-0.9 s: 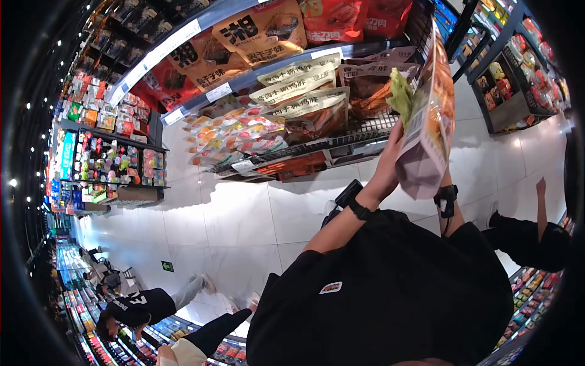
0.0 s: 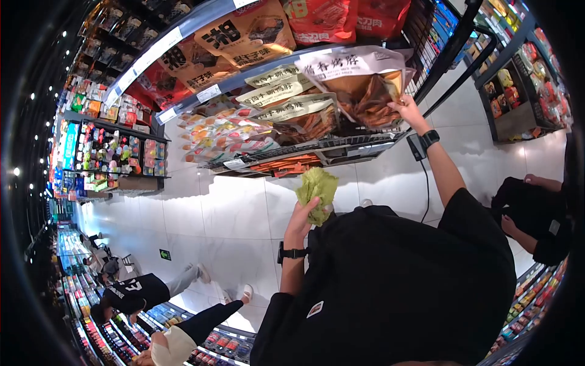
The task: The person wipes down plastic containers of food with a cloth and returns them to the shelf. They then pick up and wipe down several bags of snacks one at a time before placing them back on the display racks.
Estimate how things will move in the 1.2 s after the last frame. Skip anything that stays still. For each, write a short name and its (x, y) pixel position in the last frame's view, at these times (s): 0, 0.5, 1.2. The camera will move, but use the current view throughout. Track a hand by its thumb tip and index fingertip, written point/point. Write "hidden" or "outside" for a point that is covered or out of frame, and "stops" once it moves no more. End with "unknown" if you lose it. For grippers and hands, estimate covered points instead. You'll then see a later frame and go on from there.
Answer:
green cloth: (317, 191) (324, 206) (336, 195)
left hand: (320, 198)/(322, 189) (328, 212)/(328, 203) (337, 194)/(340, 190)
right hand: (392, 104)/(391, 101) (385, 109)/(384, 102) (403, 59)/(397, 48)

